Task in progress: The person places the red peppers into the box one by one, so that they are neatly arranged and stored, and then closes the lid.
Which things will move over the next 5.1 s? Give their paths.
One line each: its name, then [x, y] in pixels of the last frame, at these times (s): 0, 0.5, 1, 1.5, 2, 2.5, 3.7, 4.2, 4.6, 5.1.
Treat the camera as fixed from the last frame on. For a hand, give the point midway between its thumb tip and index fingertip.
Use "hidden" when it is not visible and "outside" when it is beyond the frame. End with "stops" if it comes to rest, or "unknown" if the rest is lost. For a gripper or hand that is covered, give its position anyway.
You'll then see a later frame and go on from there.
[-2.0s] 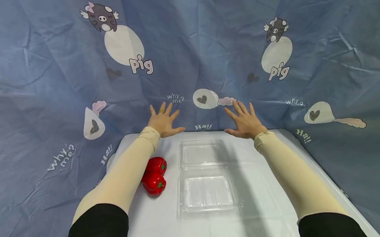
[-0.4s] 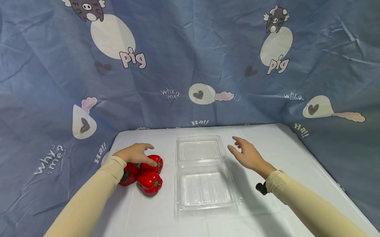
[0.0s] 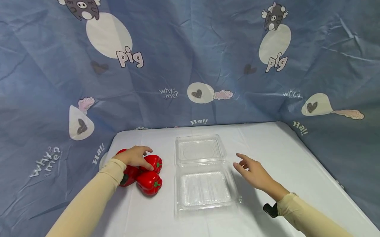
red bell pepper: [152, 164] [154, 164] [153, 163] [169, 155] [193, 157] [209, 165] [222, 173] [222, 173] [219, 173] [216, 173]
left hand: [149, 160] [152, 163] [152, 164] [168, 157] [190, 161] [206, 168] [217, 175] [218, 176] [217, 174] [199, 163]
right hand: [230, 159] [231, 176] [231, 179] stops

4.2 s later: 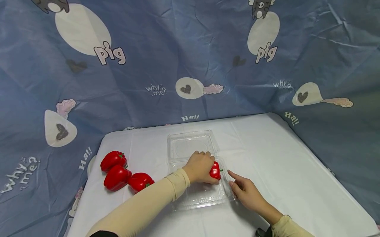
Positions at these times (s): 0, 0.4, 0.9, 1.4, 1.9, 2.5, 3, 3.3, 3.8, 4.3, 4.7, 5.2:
red bell pepper: [140, 182] [140, 182] [140, 182] [140, 182] [140, 182] [142, 182] [144, 179] [145, 172] [151, 170] [167, 166] [180, 167] [188, 169]
left hand: [210, 173] [209, 172] [190, 162] [165, 161] [149, 171] [141, 185] [143, 184] [145, 177] [151, 175] [167, 171] [178, 169] [186, 172]

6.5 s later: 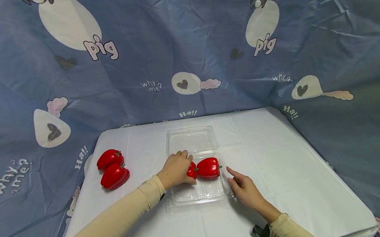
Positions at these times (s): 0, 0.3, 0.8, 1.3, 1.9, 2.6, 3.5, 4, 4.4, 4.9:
red bell pepper: [191, 170] [189, 171] [182, 171] stops
red bell pepper: [115, 177] [115, 177] [115, 177] [115, 177] [115, 177] [114, 176] [116, 175] [119, 173] [129, 169] [151, 169]
left hand: [190, 171] [189, 171] [179, 164] [153, 161] [121, 167] [115, 174] [115, 173] [120, 170] [131, 166] [154, 168]

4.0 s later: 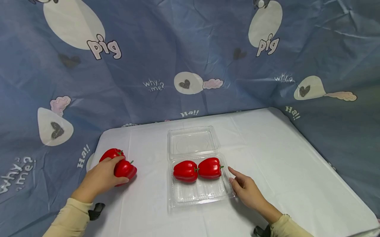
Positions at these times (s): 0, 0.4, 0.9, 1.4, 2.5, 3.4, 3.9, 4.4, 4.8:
red bell pepper: [124, 171] [135, 167] [157, 167] [175, 169] [208, 184] [215, 187] [216, 188] [215, 188] [211, 186]
left hand: [122, 169] [133, 166] [156, 167] [175, 169] [208, 182] [213, 186] [216, 189] [216, 189] [204, 182]

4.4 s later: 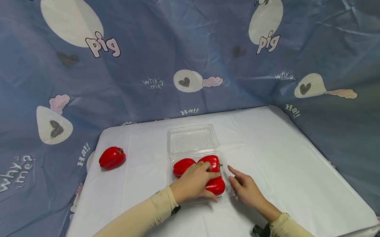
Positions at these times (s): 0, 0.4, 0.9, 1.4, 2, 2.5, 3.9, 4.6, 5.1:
red bell pepper: [112, 158] [112, 158] [112, 158] [112, 158] [112, 158] [113, 156] [143, 154] [178, 174] [184, 185]
left hand: [216, 187] [204, 180] [177, 160] [143, 154] [116, 152] [109, 156] [141, 154] [175, 173] [182, 183]

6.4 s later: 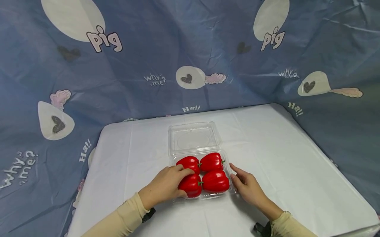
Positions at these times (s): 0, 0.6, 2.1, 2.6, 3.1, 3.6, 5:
clear plastic box lid: [194, 136] [194, 136] [193, 136] [194, 127] [197, 132] [201, 157] [200, 175]
left hand: [187, 185] [182, 166] [175, 146] [171, 135] [163, 133] [162, 156] [166, 192]
right hand: [226, 170] [225, 170] [217, 135] [221, 129] [228, 135] [237, 158] [232, 196]

